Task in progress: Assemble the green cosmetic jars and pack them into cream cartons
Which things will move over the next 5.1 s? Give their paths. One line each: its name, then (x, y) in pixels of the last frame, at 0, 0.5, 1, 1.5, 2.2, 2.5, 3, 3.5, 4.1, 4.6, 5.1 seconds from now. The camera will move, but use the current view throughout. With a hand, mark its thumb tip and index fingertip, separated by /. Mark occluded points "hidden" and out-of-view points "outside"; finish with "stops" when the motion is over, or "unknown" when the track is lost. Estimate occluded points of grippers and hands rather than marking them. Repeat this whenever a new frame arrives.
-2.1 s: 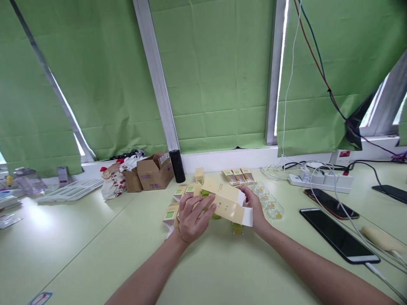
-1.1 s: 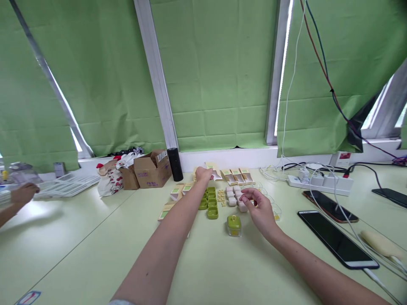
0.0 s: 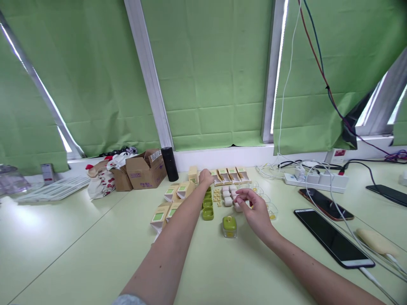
green jar lid: (230, 223) (230, 223) (229, 224) (218, 206) (221, 206) (220, 206) (220, 208) (219, 208) (218, 211) (219, 212) (206, 200)
clear jar base: (230, 232) (230, 232) (230, 233) (222, 210) (226, 205) (226, 207) (226, 209) (225, 209) (225, 213) (225, 213) (223, 210)
left hand: (215, 173)/(211, 172) (217, 189)/(221, 183) (228, 238)/(233, 220) (217, 207)/(216, 198) (215, 209)/(219, 200) (216, 209)/(218, 200) (216, 208)/(218, 201) (214, 206)/(215, 200) (216, 208)/(216, 210) (214, 209)/(214, 214) (202, 196)/(200, 199)
right hand: (237, 197)/(236, 194) (238, 196)/(237, 193) (234, 200)/(234, 198) (225, 211)/(225, 204) (230, 208)/(224, 214) (230, 208)/(224, 209) (226, 215)/(231, 199) (225, 218)/(231, 200) (221, 224)/(222, 205) (221, 222)/(222, 203) (224, 219)/(225, 199)

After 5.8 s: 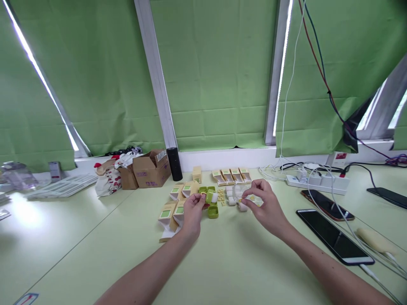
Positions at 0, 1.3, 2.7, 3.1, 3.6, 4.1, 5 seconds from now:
green jar lid: (209, 197) (211, 197) (225, 198) (226, 200) (225, 202) (225, 201) (223, 205)
clear jar base: (248, 202) (260, 209) (263, 215) stops
white inner jar cup: (215, 197) (216, 198) (231, 197) (231, 199) (231, 200) (226, 202) (227, 206)
left hand: (207, 193)/(205, 197) (211, 195)/(208, 199) (212, 195)/(210, 206) (213, 196)/(210, 202) (222, 201)/(219, 197) (224, 202)/(222, 196) (222, 206)/(224, 198)
right hand: (242, 198)/(242, 199) (268, 213)/(263, 207) (229, 201)/(228, 195) (230, 201)/(230, 198) (228, 204)/(229, 196) (226, 206)/(230, 192) (227, 211)/(222, 198)

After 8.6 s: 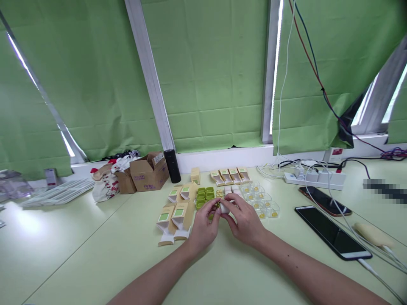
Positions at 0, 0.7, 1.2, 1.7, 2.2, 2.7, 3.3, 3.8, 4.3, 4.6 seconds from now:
green jar lid: (219, 205) (218, 205) (219, 204) (219, 204) (219, 204) (209, 197) stops
white inner jar cup: (225, 207) (223, 207) (226, 204) (226, 203) (229, 198) (234, 192) (236, 193) (235, 192) (231, 203) (231, 205)
left hand: (220, 208)/(222, 199) (219, 208)/(225, 201) (223, 210)/(222, 198) (225, 209)/(221, 199) (222, 208)/(218, 198) (211, 199)/(206, 189) stops
right hand: (225, 213)/(219, 201) (225, 210)/(218, 202) (226, 208)/(222, 199) (225, 205)/(222, 201) (231, 197)/(228, 194) (239, 188)/(233, 192) (232, 195)/(234, 186) (234, 197)/(235, 184) (237, 206)/(228, 200) (237, 208)/(230, 204)

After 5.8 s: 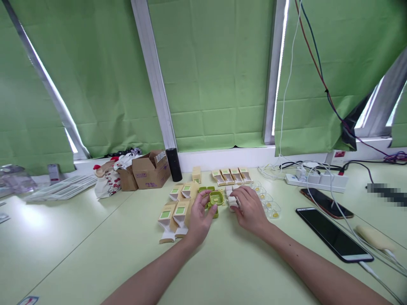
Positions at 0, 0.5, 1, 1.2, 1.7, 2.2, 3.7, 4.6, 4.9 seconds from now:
green jar lid: (216, 198) (223, 203) (226, 205) (226, 204) (228, 205) (228, 204) (227, 208) (227, 208) (226, 203)
left hand: (219, 204)/(212, 193) (227, 212)/(217, 201) (228, 211)/(222, 206) (227, 209)/(220, 205) (224, 207)/(218, 205) (222, 205)/(218, 206) (220, 209)/(221, 210) (221, 208)/(221, 209) (222, 210)/(220, 203)
right hand: (235, 205)/(230, 197) (226, 212)/(226, 198) (229, 212)/(228, 199) (229, 211)/(228, 199) (228, 211)/(228, 197) (227, 212)/(228, 198) (225, 216)/(223, 201) (225, 216)/(222, 201) (226, 209)/(221, 196)

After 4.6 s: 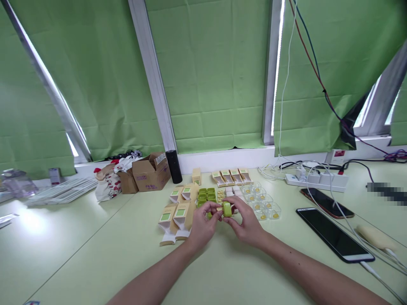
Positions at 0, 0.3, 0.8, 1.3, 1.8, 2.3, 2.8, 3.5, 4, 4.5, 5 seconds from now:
left hand: (221, 210)/(221, 210) (222, 211)/(220, 205) (225, 212)/(221, 197) (223, 212)/(222, 198) (222, 215)/(225, 203) (223, 216)/(226, 205) (222, 215)/(226, 203) (220, 212)/(223, 201) stops
right hand: (225, 217)/(221, 202) (226, 210)/(220, 198) (230, 212)/(224, 195) (230, 212)/(223, 199) (231, 210)/(223, 209) (232, 208)/(227, 211) stops

